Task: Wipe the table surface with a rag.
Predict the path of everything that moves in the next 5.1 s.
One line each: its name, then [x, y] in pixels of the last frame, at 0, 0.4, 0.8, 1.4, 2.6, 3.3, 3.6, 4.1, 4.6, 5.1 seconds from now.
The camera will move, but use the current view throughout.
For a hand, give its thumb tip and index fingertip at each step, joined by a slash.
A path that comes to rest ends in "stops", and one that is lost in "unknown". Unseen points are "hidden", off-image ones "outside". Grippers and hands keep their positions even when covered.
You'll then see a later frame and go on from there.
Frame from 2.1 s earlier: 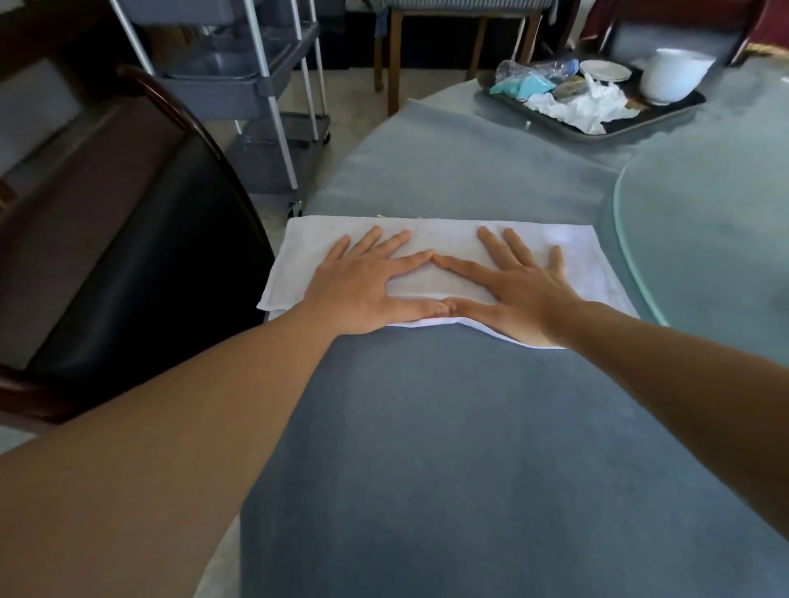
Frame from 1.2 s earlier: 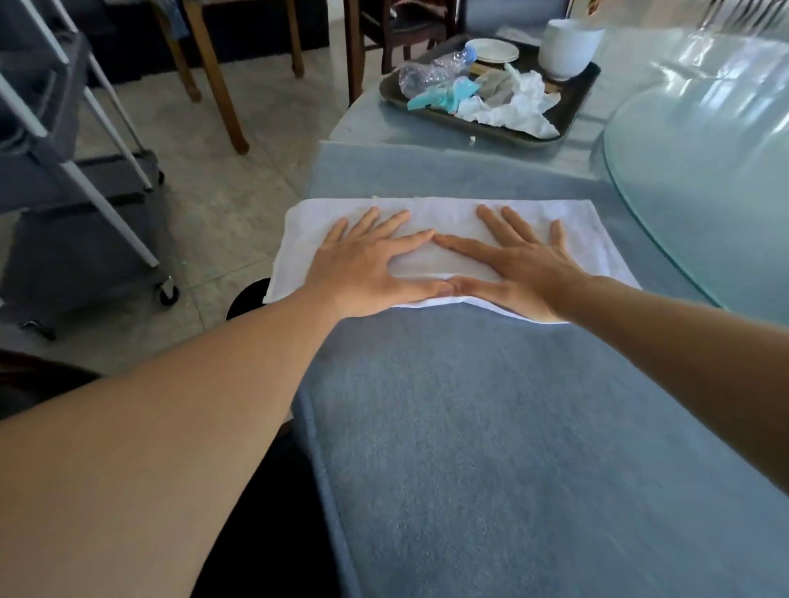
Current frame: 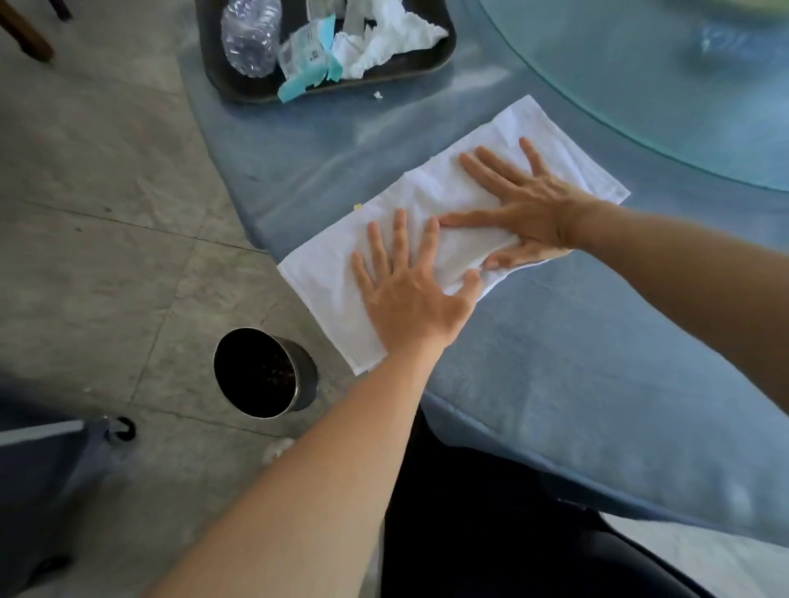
white rag: [444, 222] [442, 227] [443, 223] [453, 232] [528, 99] outside [611, 111] [608, 134] outside outside
left hand: [472, 268]/[429, 217] [467, 275]/[426, 223] [475, 270]/[431, 227] [415, 166]/[410, 163] [513, 3]/outside unknown
right hand: [474, 261]/[439, 210] [469, 259]/[441, 213] [461, 254]/[437, 208] [500, 270]/[537, 255] [640, 135]/[679, 114] unknown

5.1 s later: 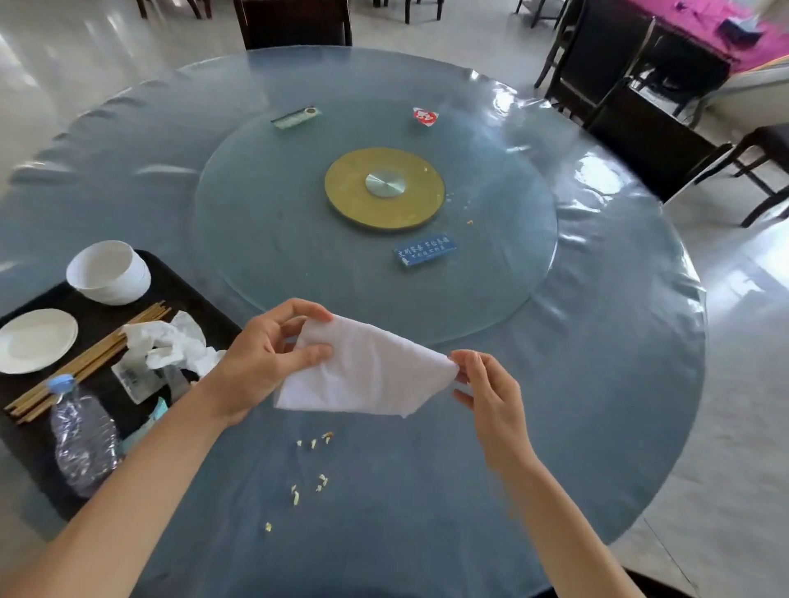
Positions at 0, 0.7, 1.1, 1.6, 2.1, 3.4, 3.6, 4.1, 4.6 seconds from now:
white rag: [364, 370] [307, 356] [328, 325] [340, 309] [352, 289] [353, 335] [324, 310] [394, 200] [336, 295]
left hand: [331, 351]/[329, 321] [302, 346]/[308, 316] [324, 319]/[337, 288] [339, 304]/[346, 287] [342, 267]/[343, 258] [280, 269]/[285, 251] [290, 266]/[288, 246] [305, 256]/[294, 238] [295, 249]/[290, 234]
right hand: [469, 357]/[449, 359] [368, 438]/[356, 434] [364, 433]/[362, 423] [369, 355]/[397, 307] [378, 307]/[365, 296] [353, 350]/[335, 335] [328, 309]/[318, 299] [398, 203]/[393, 190] [371, 293]/[331, 281]

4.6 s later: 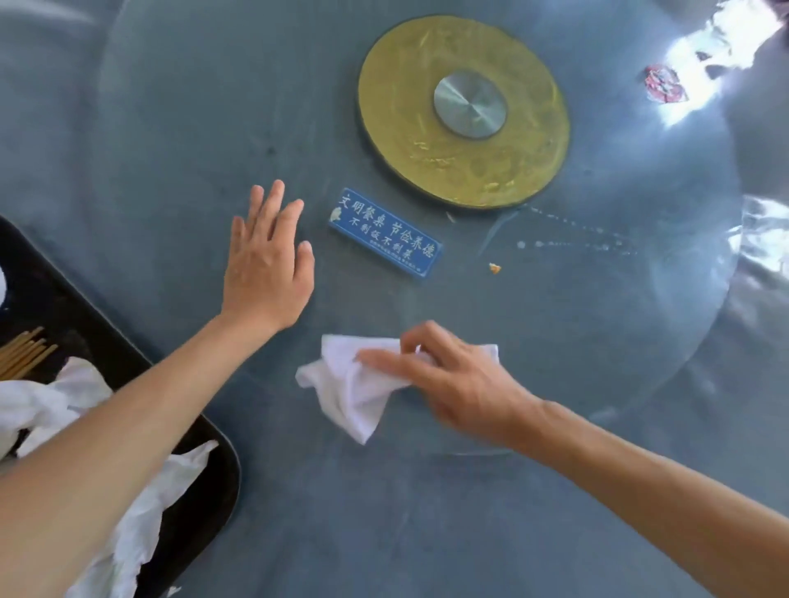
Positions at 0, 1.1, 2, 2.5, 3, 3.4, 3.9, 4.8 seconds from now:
white rag: [376, 376] [522, 191] [598, 167] [393, 480] [469, 222] [402, 419] [428, 368] [384, 431]
round glass turntable with yellow hub: [456, 136] [462, 150] [470, 148] [460, 162] [464, 155] [462, 166] [467, 168] [469, 146]
left hand: [296, 243]/[288, 205] [353, 278]/[344, 238] [352, 267]/[343, 223] [357, 267]/[368, 226] [369, 284]/[372, 242] [327, 257]/[338, 218] [363, 286]/[369, 241] [325, 246]/[339, 207]
right hand: [441, 372]/[370, 351] [545, 198]/[523, 170] [626, 181]/[600, 156] [455, 490]/[388, 475] [491, 249]/[461, 209] [460, 427]/[422, 403] [454, 395]/[400, 370] [453, 423]/[377, 423]

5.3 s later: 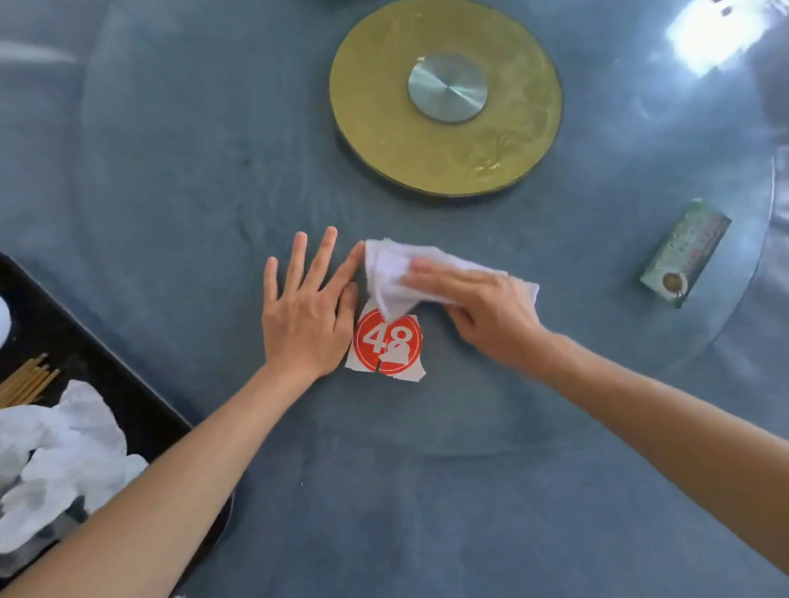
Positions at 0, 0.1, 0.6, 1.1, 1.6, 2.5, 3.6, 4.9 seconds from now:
white rag: [425, 274] [384, 409] [442, 201] [455, 162] [402, 414] [558, 143] [356, 502] outside
left hand: [345, 287]/[353, 247] [332, 279]/[344, 240] [381, 306]/[383, 261] [303, 257]/[305, 214] [299, 243]/[310, 205] [370, 301]/[372, 259] [306, 549]/[337, 493] outside
right hand: [457, 294]/[407, 275] [446, 412]/[373, 413] [468, 227]/[433, 194] [488, 180]/[461, 149] [477, 399]/[411, 399] [574, 153]/[563, 120] [403, 534]/[371, 501] outside

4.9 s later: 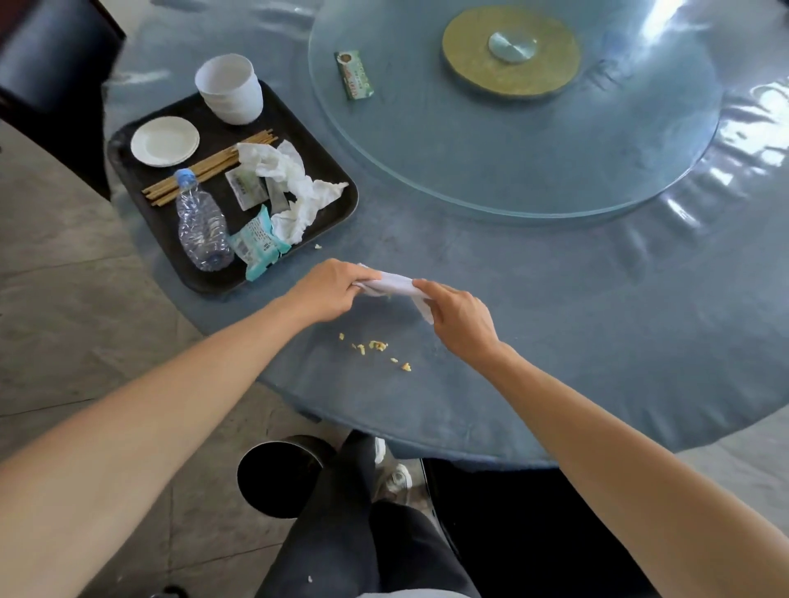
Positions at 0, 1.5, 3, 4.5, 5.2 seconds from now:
white rag: [397, 287] [395, 287] [363, 238] [356, 276] [380, 271]
left hand: [351, 289]/[375, 280] [340, 288]/[363, 280] [319, 264]/[327, 248] [308, 294]/[315, 288] [216, 500]/[190, 476]
right hand: [434, 302]/[418, 283] [434, 304]/[416, 286] [368, 244]/[343, 233] [380, 292]/[367, 278] [277, 479]/[280, 447]

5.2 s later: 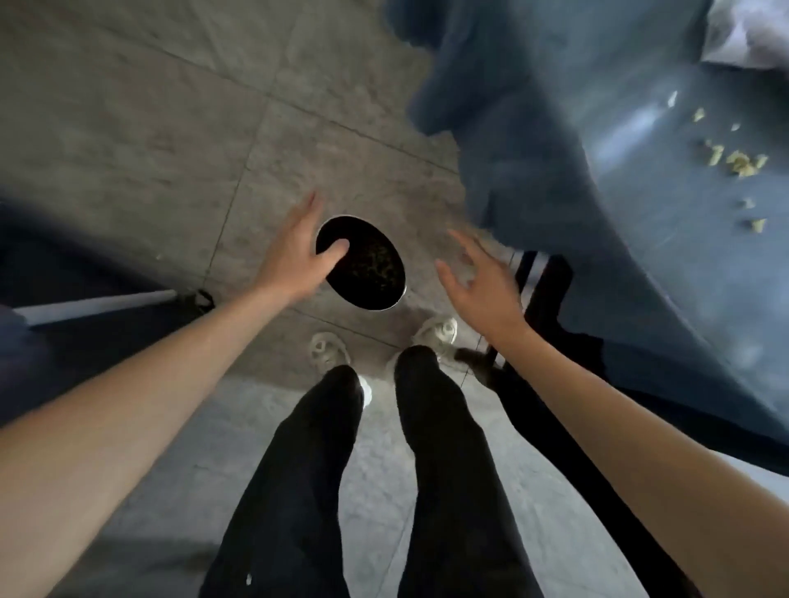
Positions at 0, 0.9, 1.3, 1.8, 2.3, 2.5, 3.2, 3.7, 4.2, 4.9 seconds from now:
white rag: [750, 33] [750, 33] [750, 33] [750, 33] [750, 33] [750, 33] [702, 52] [555, 184] [653, 167] [531, 225]
black metal-rimmed trash bin: [361, 263] [365, 278] [351, 286] [349, 269] [418, 275] [444, 273] [500, 255] [530, 270] [535, 272] [520, 282]
left hand: [346, 240]/[320, 195] [334, 293]/[325, 279] [322, 318]/[304, 303] [290, 339]/[266, 297] [347, 326]/[324, 272] [379, 309]/[360, 265] [465, 292]/[435, 247] [501, 284]/[469, 236] [506, 293]/[468, 244] [498, 298]/[467, 247]
right hand: [439, 260]/[451, 226] [397, 298]/[398, 272] [402, 329]/[400, 292] [426, 366]/[421, 309] [498, 378]/[503, 307] [561, 331]/[538, 331] outside [680, 206]/[639, 170] [749, 224]/[727, 166] [623, 276]/[595, 226]

